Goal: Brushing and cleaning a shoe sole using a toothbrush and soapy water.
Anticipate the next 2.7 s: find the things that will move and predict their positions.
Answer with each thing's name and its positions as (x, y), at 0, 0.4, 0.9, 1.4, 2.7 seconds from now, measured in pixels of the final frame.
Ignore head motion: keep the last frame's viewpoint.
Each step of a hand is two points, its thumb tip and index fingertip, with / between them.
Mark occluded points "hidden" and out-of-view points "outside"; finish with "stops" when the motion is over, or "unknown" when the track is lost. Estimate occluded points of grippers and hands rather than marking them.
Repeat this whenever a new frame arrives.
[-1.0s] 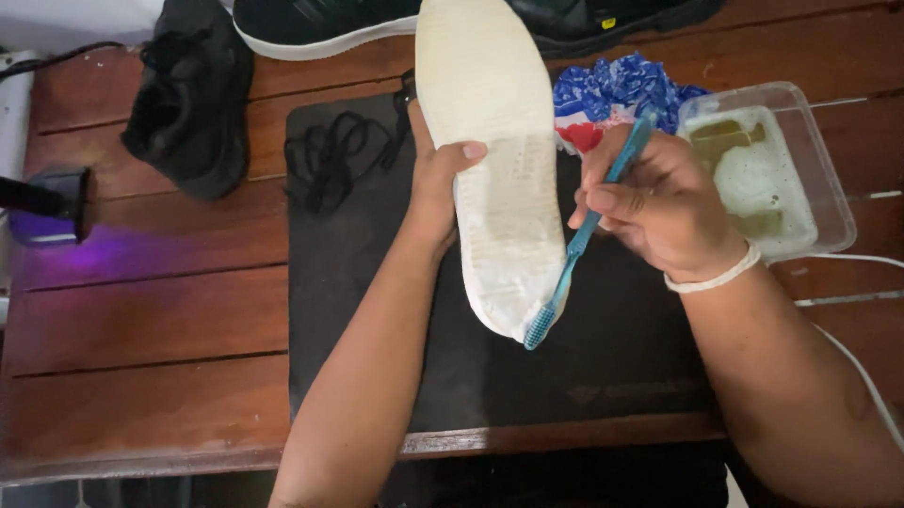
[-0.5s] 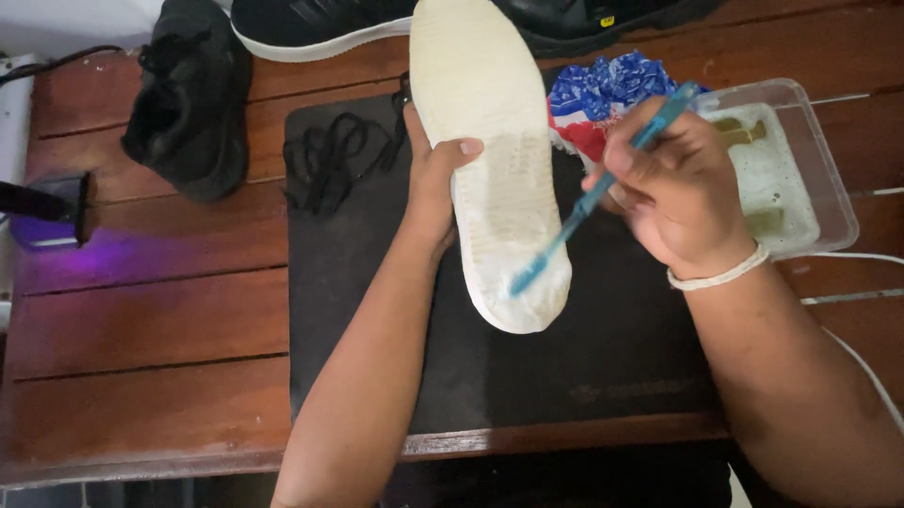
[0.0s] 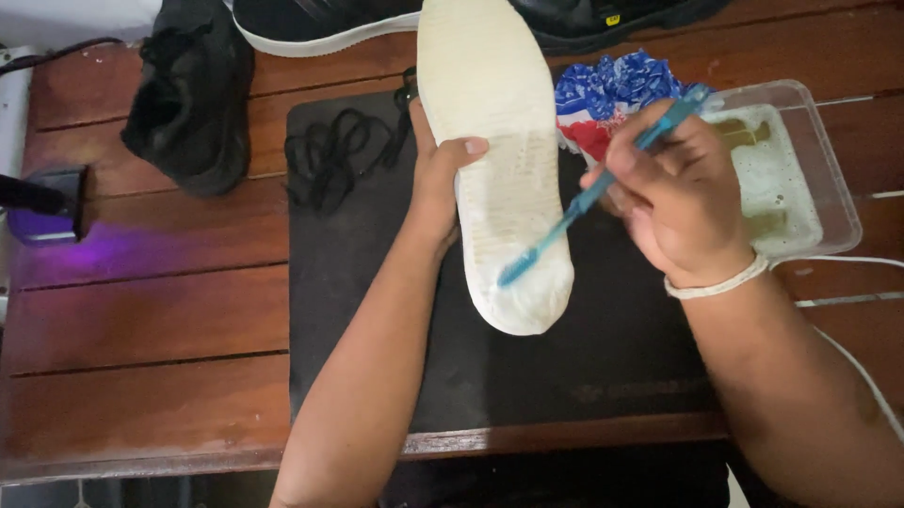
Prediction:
blue toothbrush: (602, 186) (587, 194) (589, 210) (611, 196) (615, 191)
right hand: (620, 154)/(621, 155) (604, 163)/(610, 161) (604, 183)/(603, 177) (622, 156)/(627, 162) (628, 150)/(632, 157)

